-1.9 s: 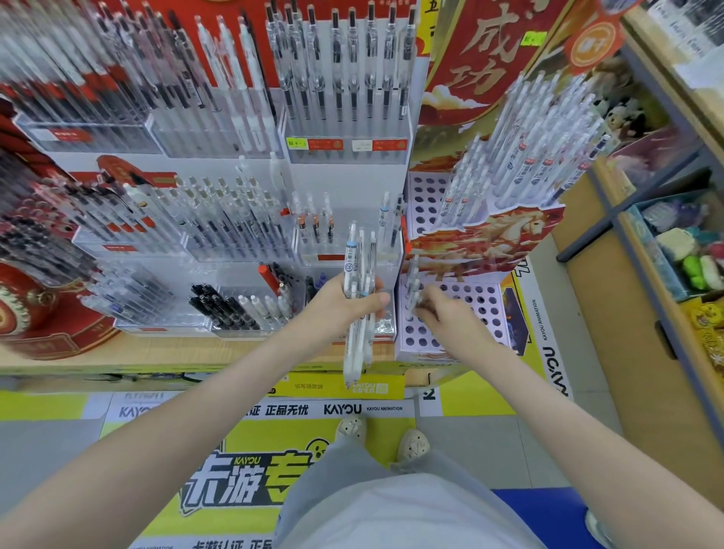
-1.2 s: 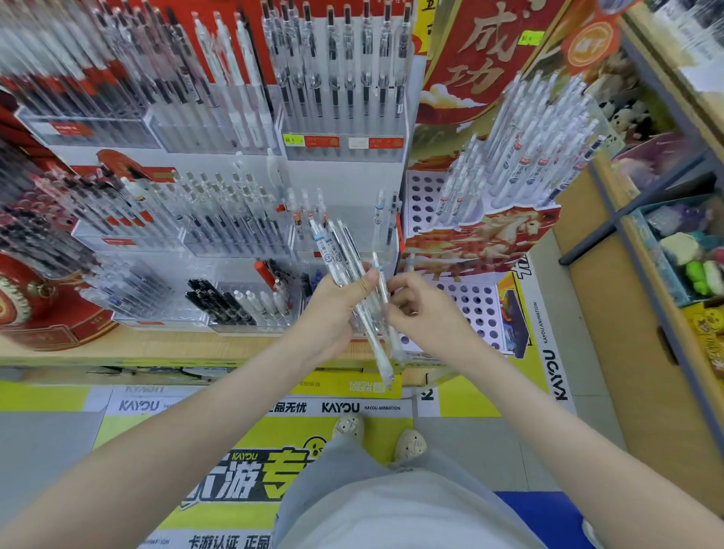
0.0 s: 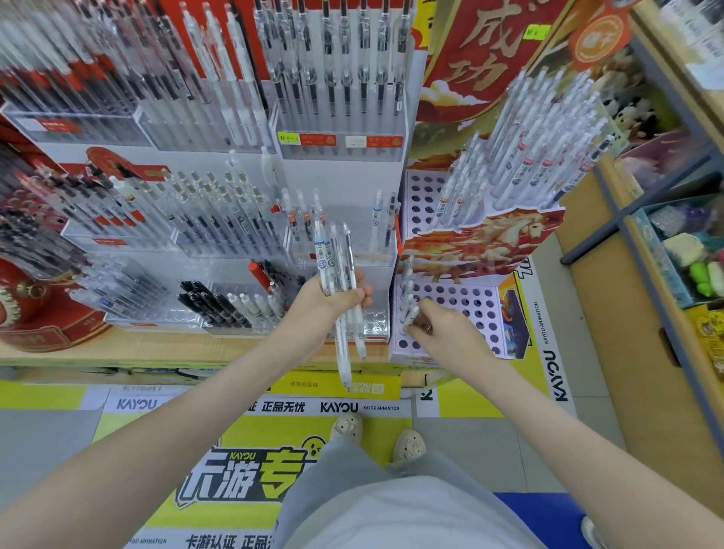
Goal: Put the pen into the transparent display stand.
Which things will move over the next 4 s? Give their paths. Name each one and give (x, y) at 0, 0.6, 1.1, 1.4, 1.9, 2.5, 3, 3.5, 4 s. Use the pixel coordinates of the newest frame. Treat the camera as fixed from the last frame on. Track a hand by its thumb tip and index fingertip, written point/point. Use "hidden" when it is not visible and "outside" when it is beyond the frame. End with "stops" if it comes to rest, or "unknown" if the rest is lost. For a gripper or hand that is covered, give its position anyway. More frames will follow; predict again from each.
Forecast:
bunch of white pens: (339, 297) (357, 318) (349, 315) (338, 322) (348, 310) (372, 316) (363, 297) (372, 261) (355, 268)
white gel pen: hidden hidden (425, 278) (443, 301) (413, 330) hidden hidden hidden hidden
white gel pen: hidden hidden hidden hidden hidden hidden (410, 295) (423, 252) (454, 275)
left hand: (361, 292)/(364, 279) (380, 316)/(388, 305) (374, 310)/(385, 300) (360, 316)/(370, 312) (369, 301)/(375, 295) (394, 319)/(399, 314) (385, 284)/(394, 277) (398, 242)/(407, 229) (383, 255)/(393, 243)
right hand: (405, 324)/(420, 324) (409, 293)/(423, 287) (434, 267)/(428, 269) (449, 297)/(444, 295) (413, 338)/(409, 341) (410, 315)/(401, 299) (414, 298)/(401, 274) (431, 287)/(419, 281) (439, 280)/(435, 282)

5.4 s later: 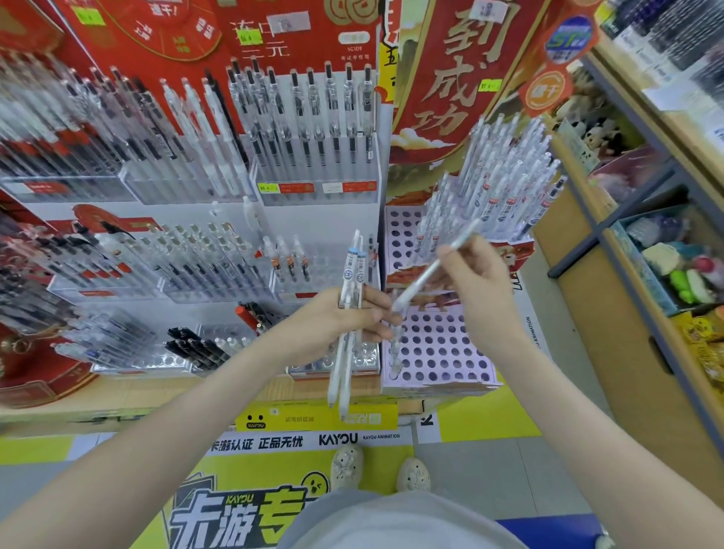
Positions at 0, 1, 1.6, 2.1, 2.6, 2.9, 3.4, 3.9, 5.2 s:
bunch of white pens: (350, 323) (340, 319) (316, 245) (332, 258) (368, 275) (372, 284) (331, 287) (337, 301) (354, 316)
white gel pen: (436, 265) (411, 311) hidden hidden hidden hidden hidden hidden hidden
white gel pen: hidden hidden hidden hidden (380, 304) (384, 320) (430, 315) (417, 317) hidden
left hand: (379, 316)/(390, 309) (367, 311)/(378, 304) (344, 220)/(344, 206) (362, 236)/(368, 239) (408, 263)/(412, 277) (417, 292)/(419, 286) (360, 276)/(374, 277) (369, 299)/(381, 301) (392, 323)/(400, 329)
right hand: (436, 251)/(434, 256) (417, 309)/(420, 291) (374, 292)/(359, 300) (383, 287)/(370, 301) (396, 259)/(393, 255) (412, 269)/(410, 272) (449, 301)/(447, 302) (429, 303)/(431, 304) (389, 288)/(385, 267)

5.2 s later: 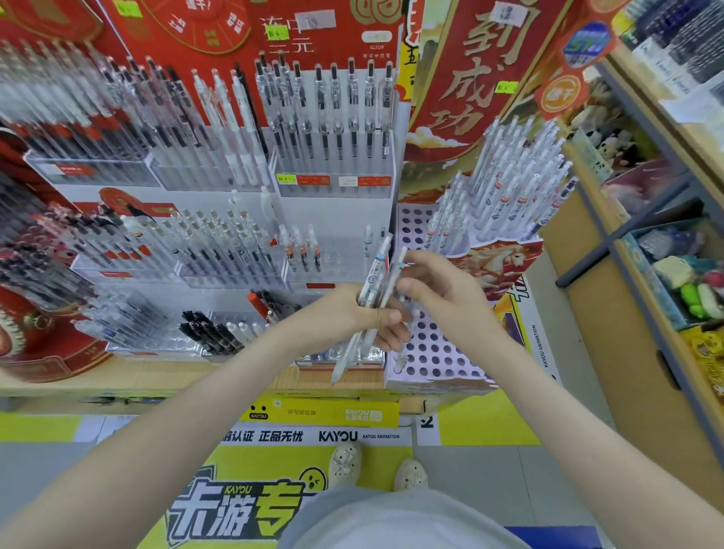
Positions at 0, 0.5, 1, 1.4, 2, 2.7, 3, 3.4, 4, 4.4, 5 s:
bunch of white pens: (363, 306) (338, 298) (341, 309) (364, 312) (346, 280) (366, 305) (371, 314) (394, 322) (368, 300) (375, 299) (418, 310)
white gel pen: (385, 300) (439, 309) (419, 327) hidden hidden hidden hidden hidden hidden hidden hidden
white gel pen: hidden hidden hidden hidden (447, 287) (419, 340) (412, 346) hidden hidden hidden hidden
white gel pen: hidden hidden hidden hidden hidden hidden hidden (402, 332) (462, 333) (428, 360) hidden
left hand: (399, 315)/(408, 321) (370, 288)/(381, 300) (375, 298)/(381, 312) (400, 317)/(402, 328) (382, 266)/(372, 287) (385, 307)/(397, 316) (391, 313)/(403, 322) (411, 345)/(425, 343) (375, 317)/(381, 324) (382, 319)/(389, 323) (416, 315)/(411, 325)
right hand: (399, 281)/(396, 260) (451, 295)/(454, 298) (421, 333)/(418, 324) (409, 297)/(411, 277) (479, 271)/(470, 270) (426, 339)/(421, 332) (418, 342)/(426, 340) (417, 321)/(413, 319) (488, 317)/(484, 318) (426, 363)/(420, 355) (440, 304)/(448, 276)

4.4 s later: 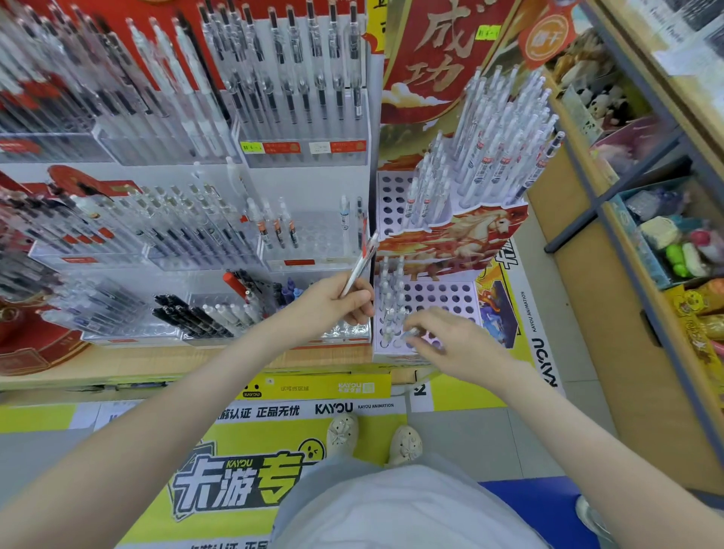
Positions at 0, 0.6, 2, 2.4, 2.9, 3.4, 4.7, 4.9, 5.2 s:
bunch of white pens: (356, 274) (401, 283) (403, 275) hidden hidden hidden hidden hidden hidden
left hand: (365, 294)/(372, 298) (399, 288)/(394, 299) (393, 311)/(392, 269) (389, 320)/(394, 271) (364, 308)/(368, 280) (157, 396)/(160, 365) outside outside outside
right hand: (411, 336)/(405, 328) (423, 276)/(431, 247) (416, 275)/(412, 269) (420, 275)/(416, 269) (398, 275)/(399, 258) (150, 399)/(167, 366) outside outside outside

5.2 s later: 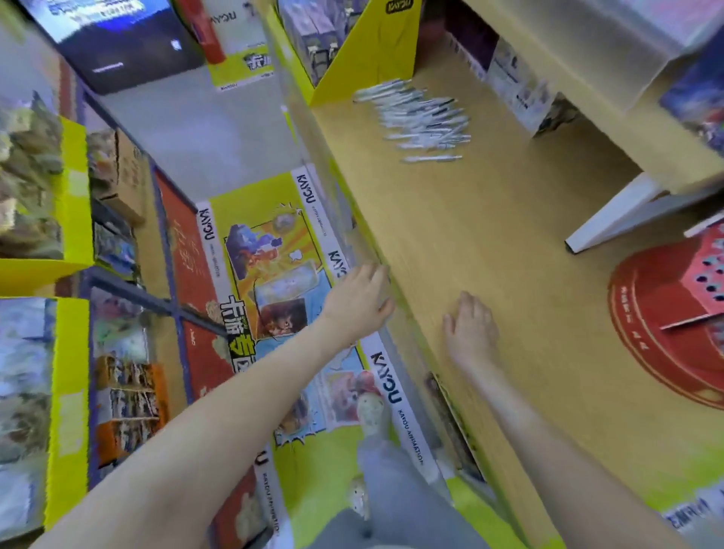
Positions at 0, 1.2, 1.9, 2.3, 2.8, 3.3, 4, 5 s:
large bunch of white pens: (423, 120) (431, 122) (429, 124) (424, 117) (422, 109) (414, 90) (413, 104) (447, 189)
white gel pen: hidden hidden hidden hidden hidden (441, 101) (457, 130) (487, 190)
left hand: (393, 291)/(386, 261) (422, 106)/(419, 100) (431, 131)/(424, 117) (420, 128)/(429, 123) (420, 117)/(431, 116) (417, 105)/(429, 92) (408, 111)/(420, 121) (458, 214)/(473, 199)
right hand: (450, 314)/(466, 293) (449, 144)/(460, 159) (426, 141)/(437, 135) (426, 129)/(433, 132) (435, 138)/(448, 147) (442, 102)/(435, 113) (470, 127)/(476, 122) (454, 199)/(460, 186)

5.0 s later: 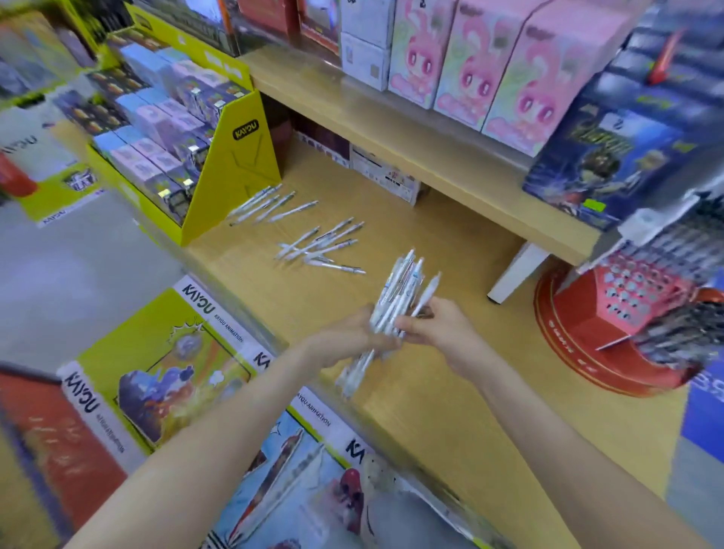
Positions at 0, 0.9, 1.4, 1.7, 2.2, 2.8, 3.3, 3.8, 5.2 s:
large bunch of white pens: (385, 317) (710, 391) outside outside outside outside outside outside outside
white gel pen: (421, 303) outside outside outside outside outside outside outside hidden
left hand: (408, 343)/(410, 312) outside outside outside outside outside outside outside outside
right hand: (394, 324)/(393, 305) outside outside outside outside outside outside outside outside

